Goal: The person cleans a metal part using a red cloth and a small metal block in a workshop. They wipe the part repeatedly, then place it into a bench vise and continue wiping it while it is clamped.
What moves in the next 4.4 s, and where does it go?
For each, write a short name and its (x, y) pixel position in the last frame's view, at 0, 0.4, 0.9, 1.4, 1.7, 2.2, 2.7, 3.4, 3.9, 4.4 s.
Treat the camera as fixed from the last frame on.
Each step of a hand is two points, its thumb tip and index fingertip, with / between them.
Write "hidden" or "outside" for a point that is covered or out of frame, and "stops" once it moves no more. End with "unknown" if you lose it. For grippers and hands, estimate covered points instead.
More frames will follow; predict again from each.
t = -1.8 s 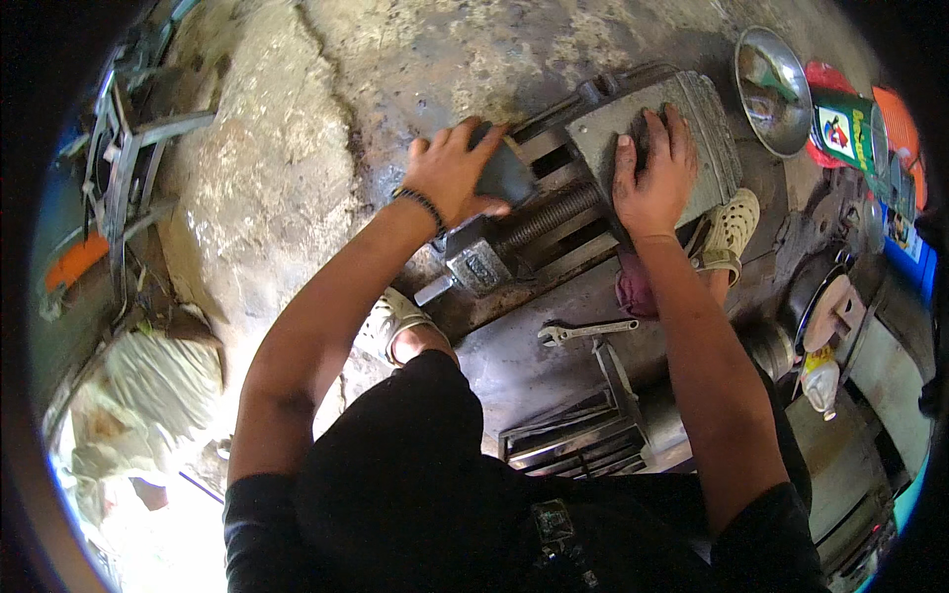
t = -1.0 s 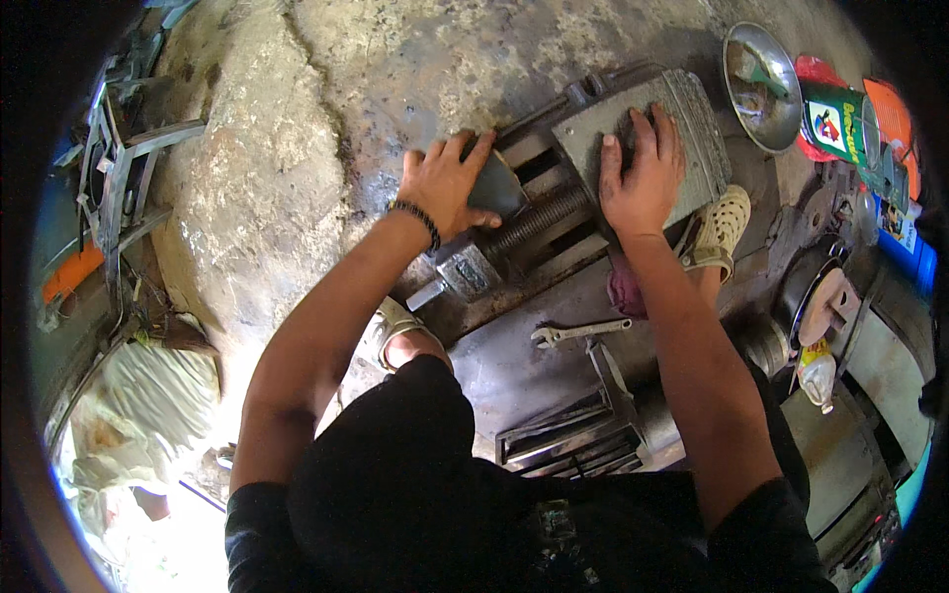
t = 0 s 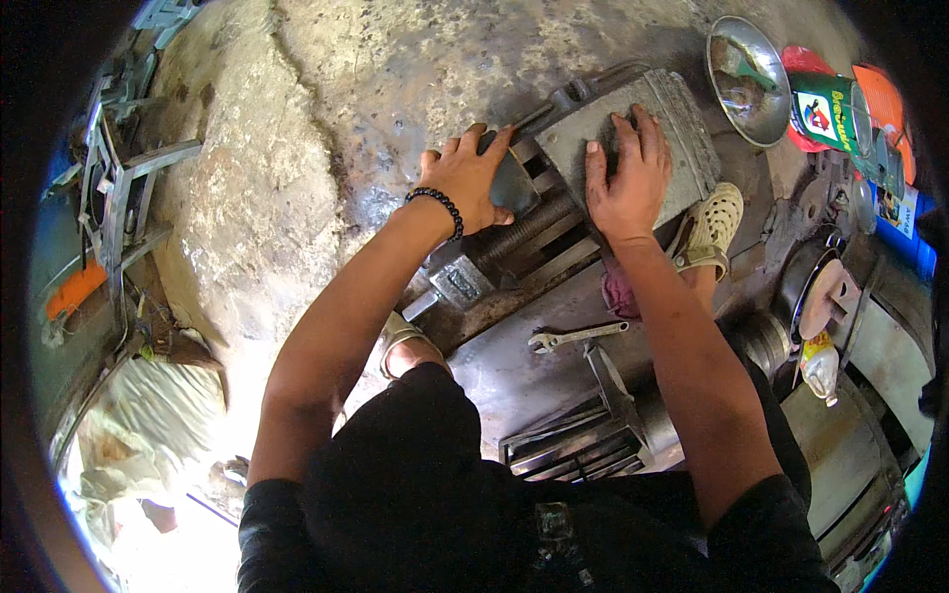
dark gray rectangular sanding block: (501, 176) (503, 171) (504, 178) (517, 163) stops
left hand: (504, 220)/(502, 129) (526, 204)/(501, 123) (535, 194)/(504, 113) (547, 188)/(515, 103) (539, 186)/(504, 108) (548, 186)/(511, 107) (545, 185)/(510, 108) (549, 187)/(513, 108) (548, 185)/(514, 109) (540, 187)/(505, 112)

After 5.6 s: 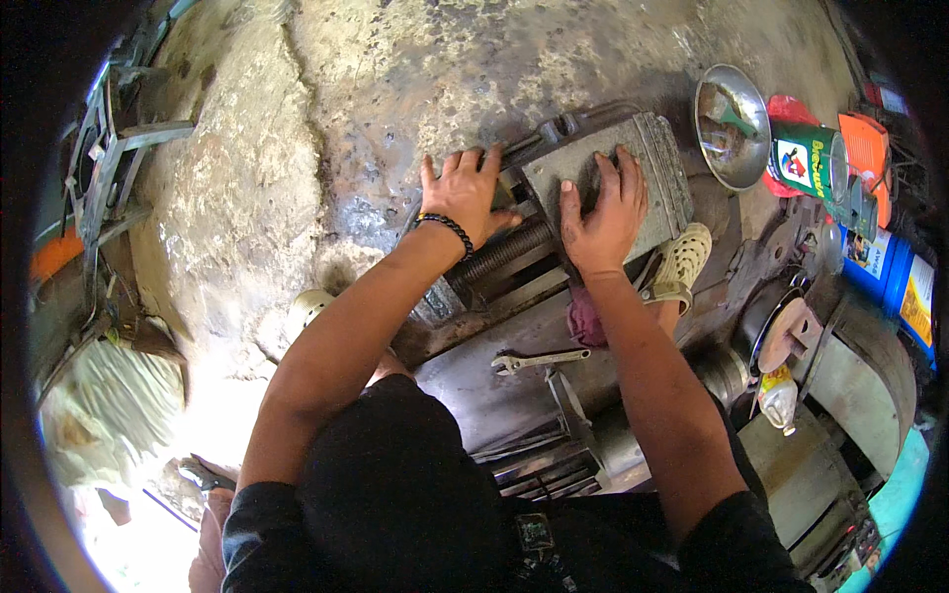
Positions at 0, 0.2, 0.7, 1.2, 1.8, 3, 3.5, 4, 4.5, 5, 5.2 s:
dark gray rectangular sanding block: (495, 194) (487, 198) (503, 191) (476, 204) (483, 204) (478, 204) (498, 191) (485, 197) (472, 216) (504, 185) (502, 192)
left hand: (514, 216)/(495, 139) (505, 222)/(481, 149) (525, 230)/(512, 137) (503, 225)/(485, 137) (499, 230)/(487, 146) (499, 232)/(485, 137) (513, 220)/(493, 128) (506, 225)/(489, 134) (489, 240)/(493, 149) (523, 216)/(509, 111) (515, 222)/(501, 127)

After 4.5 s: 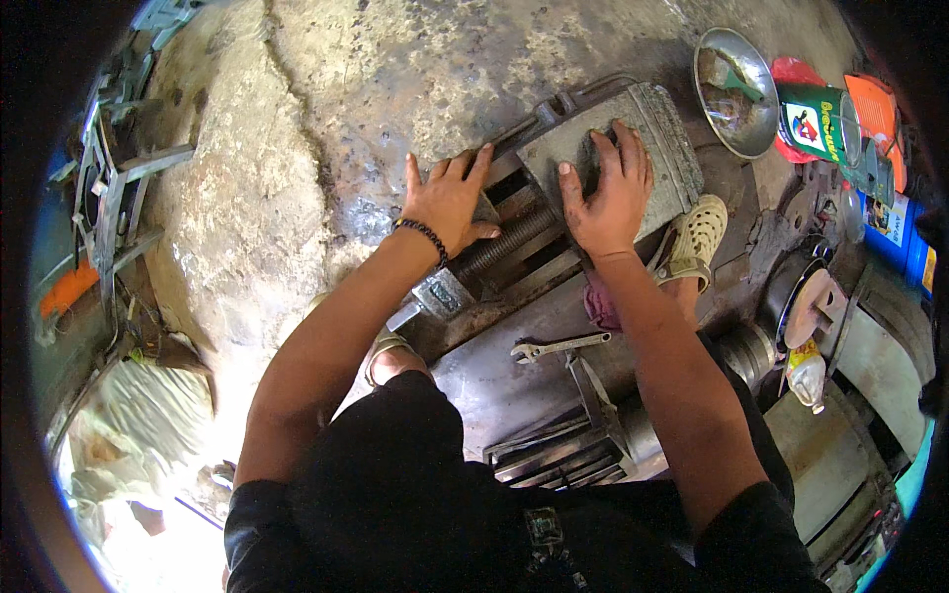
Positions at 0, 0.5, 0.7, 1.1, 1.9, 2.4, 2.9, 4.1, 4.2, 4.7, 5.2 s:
dark gray rectangular sanding block: (476, 206) (504, 172) (503, 179) (511, 179) (501, 184) (509, 187) (516, 189) (482, 188) (486, 204) (492, 202) (497, 190)
left hand: (496, 228)/(490, 136) (527, 202)/(500, 96) (520, 208)/(494, 113) (518, 204)/(496, 112) (526, 190)/(503, 103) (529, 192)/(509, 102) (534, 201)/(510, 100) (505, 213)/(473, 122) (505, 231)/(481, 139) (505, 223)/(478, 129) (514, 220)/(494, 124)

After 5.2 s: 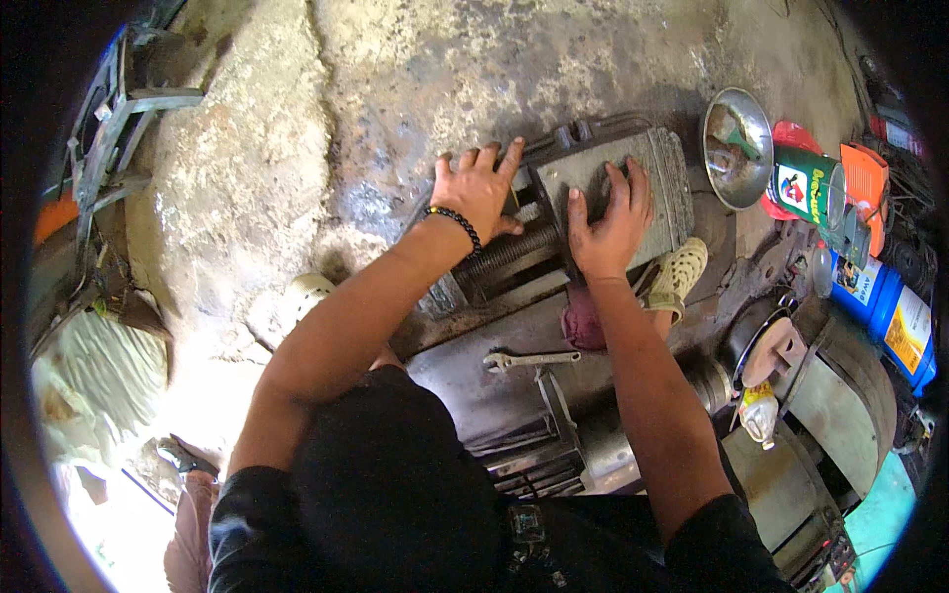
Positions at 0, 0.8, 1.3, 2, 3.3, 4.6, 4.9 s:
left hand: (512, 232)/(513, 137) (502, 232)/(493, 131) (516, 223)/(513, 125) (525, 229)/(520, 121) (525, 217)/(528, 113) (345, 248)/(319, 221) (328, 257)/(305, 230)

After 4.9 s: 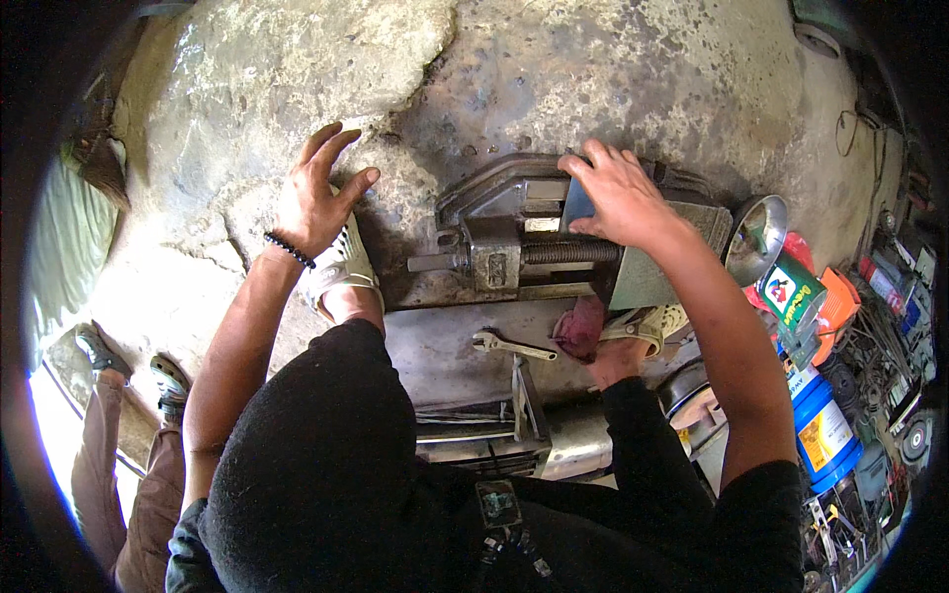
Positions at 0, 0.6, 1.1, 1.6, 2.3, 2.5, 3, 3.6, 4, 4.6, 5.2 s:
dark gray rectangular sanding block: (583, 200) (563, 195) (566, 191) (565, 198) (574, 199) (559, 193) (555, 191) (586, 192) (554, 184) (583, 200) (579, 199)
left hand: (370, 174)/(355, 133) (329, 202)/(319, 164) (304, 187)/(286, 159) (298, 215)/(285, 175) (263, 190)/(244, 165) (290, 203)/(281, 167) (256, 179)/(240, 152) (288, 172)/(273, 132) (291, 163)/(275, 122) (299, 167)/(283, 125) (275, 165)/(262, 130)
right hand: (581, 229)/(565, 161) (553, 223)/(534, 138) (551, 220)/(535, 131) (552, 227)/(542, 140) (553, 231)/(539, 138) (549, 225)/(529, 127) (547, 222)/(519, 131) (565, 220)/(545, 131) (549, 217)/(524, 122) (570, 230)/(540, 140) (563, 226)/(531, 136)

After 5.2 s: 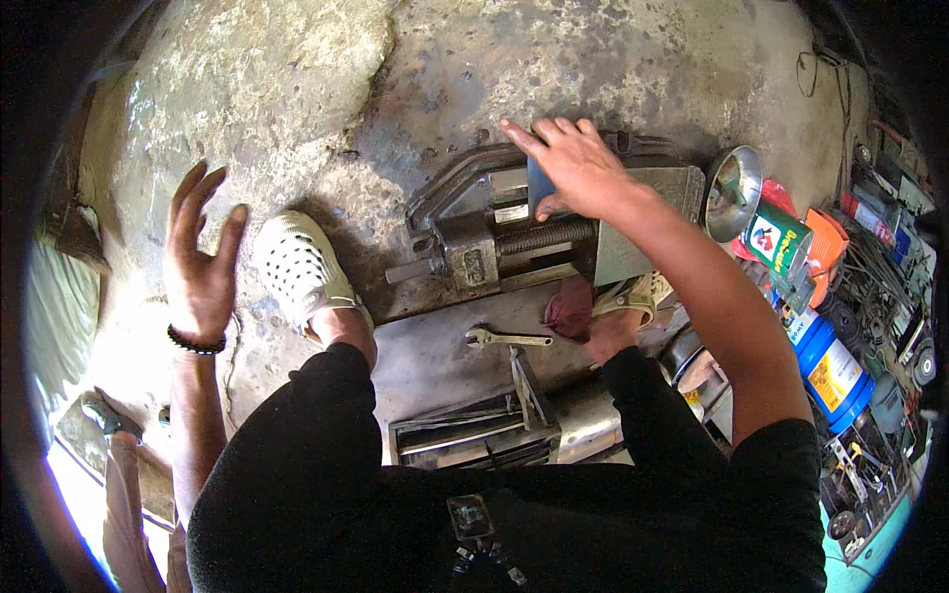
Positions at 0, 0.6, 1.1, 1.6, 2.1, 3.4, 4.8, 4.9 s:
dark gray rectangular sanding block: (546, 182) (497, 181) (545, 179) (633, 54) (415, 166) (484, 150) (483, 151) (458, 147)
left hand: (240, 204)/(222, 172) (258, 210)/(239, 170) (241, 205)/(222, 172) (296, 175)/(282, 138) (422, 172)/(418, 156) (486, 177)/(501, 131) (510, 184)/(478, 131) (493, 182)/(457, 132)
right hand: (534, 211)/(488, 128) (508, 209)/(462, 116) (542, 216)/(496, 128) (604, 41)/(667, 25) (455, 172)/(457, 176) (672, 186)/(697, 194) (667, 184)/(690, 190) (667, 184)/(689, 189)

